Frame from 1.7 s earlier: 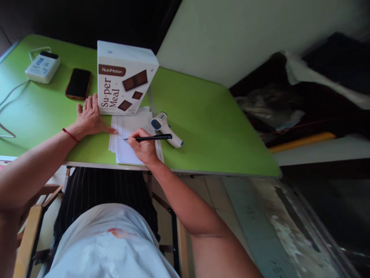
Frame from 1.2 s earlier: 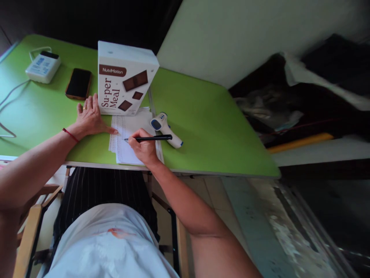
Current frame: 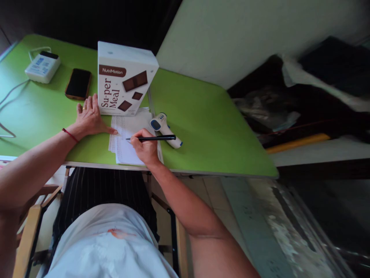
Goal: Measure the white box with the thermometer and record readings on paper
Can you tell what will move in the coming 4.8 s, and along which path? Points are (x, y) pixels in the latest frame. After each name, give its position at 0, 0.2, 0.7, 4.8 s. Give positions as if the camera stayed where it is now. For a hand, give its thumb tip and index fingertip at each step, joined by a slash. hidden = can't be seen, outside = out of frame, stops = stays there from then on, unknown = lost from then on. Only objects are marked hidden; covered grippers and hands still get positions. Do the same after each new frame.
white Super Meal box: (124, 81) (124, 81) (124, 81) (126, 88)
left hand: (119, 134)/(96, 94) (119, 135)/(97, 93) (118, 135)/(96, 94) (114, 112)/(116, 100)

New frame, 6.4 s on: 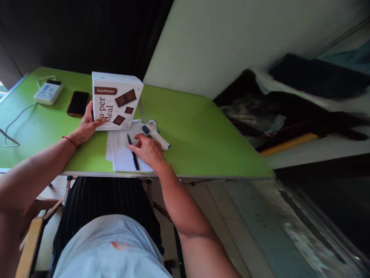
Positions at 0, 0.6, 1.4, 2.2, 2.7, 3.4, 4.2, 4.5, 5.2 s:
black pen: (133, 152) (158, 150) (146, 150) (145, 151) (146, 150) stops
right hand: (132, 144)/(133, 139) (141, 138)/(136, 138) (124, 149)/(127, 153) (123, 150)/(126, 154) (124, 149)/(127, 153) (124, 150)/(128, 154) (125, 150)/(128, 153) stops

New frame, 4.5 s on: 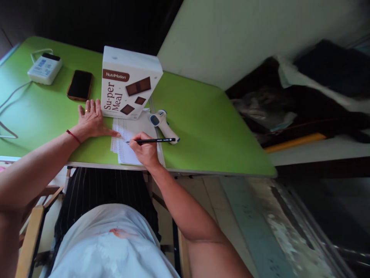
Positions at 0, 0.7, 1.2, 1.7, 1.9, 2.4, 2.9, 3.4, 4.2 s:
white Super Meal box: (129, 85) (129, 85) (129, 85) (129, 85) (127, 86) (121, 86) (121, 89) (123, 91) (124, 93)
white and blue infrared thermometer: (164, 126) (164, 126) (164, 126) (164, 126) (164, 126) (156, 120) (151, 125) (131, 129) (132, 130)
black pen: (151, 141) (153, 139) (152, 140) (155, 140) (162, 145) (139, 139) hidden hidden hidden
left hand: (121, 135)/(98, 98) (121, 135)/(97, 99) (121, 135)/(98, 98) (120, 134)/(96, 98) (118, 120)/(100, 91) (111, 107)/(101, 91) (113, 104)/(103, 103) (112, 110)/(106, 105) (112, 112)/(107, 104)
right hand: (129, 140)/(133, 144) (131, 140)/(133, 143) (130, 139)/(133, 143) (133, 137)/(135, 141) (140, 134)/(137, 134) (149, 123)/(145, 117) (144, 127)/(138, 127) (123, 128)/(123, 134) (124, 128)/(122, 133)

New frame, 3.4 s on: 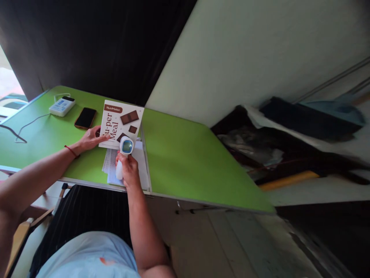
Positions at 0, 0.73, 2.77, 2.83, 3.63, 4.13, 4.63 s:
white Super Meal box: (121, 124) (122, 125) (128, 119) (129, 119) (134, 118) stops
white and blue infrared thermometer: (124, 154) (124, 154) (146, 149) stops
black pen: hidden hidden (148, 161) (156, 160) (155, 174) (148, 177) (147, 177)
left hand: (111, 137)/(108, 133) (111, 139)/(109, 132) (115, 136)/(112, 122) (116, 137)/(113, 123) (114, 139)/(112, 126) (118, 164)/(107, 126) (119, 164)/(107, 127)
right hand: (118, 152)/(118, 158) (119, 152)/(118, 156) (144, 156)/(142, 152) (148, 156)/(149, 148) (127, 165)/(130, 167) (123, 167)/(127, 172) (122, 166)/(126, 172)

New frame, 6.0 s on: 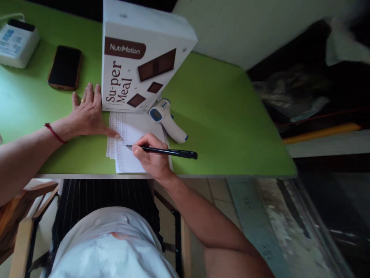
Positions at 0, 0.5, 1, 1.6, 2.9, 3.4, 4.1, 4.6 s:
white Super Meal box: (141, 59) (141, 59) (141, 59) (141, 59) hidden (123, 61) (127, 63) (128, 61)
white and blue infrared thermometer: (167, 120) (167, 120) (167, 120) (167, 120) (163, 115) (177, 126) (139, 129) (139, 129)
black pen: (162, 151) (162, 151) (166, 151) (164, 150) (142, 144) stops
right hand: (131, 145)/(137, 151) (131, 145)/(138, 151) (136, 144)/(141, 150) (135, 143)/(139, 150) (156, 124)/(156, 112) (159, 138)/(153, 125) (130, 131)/(126, 131) (129, 131)/(126, 132)

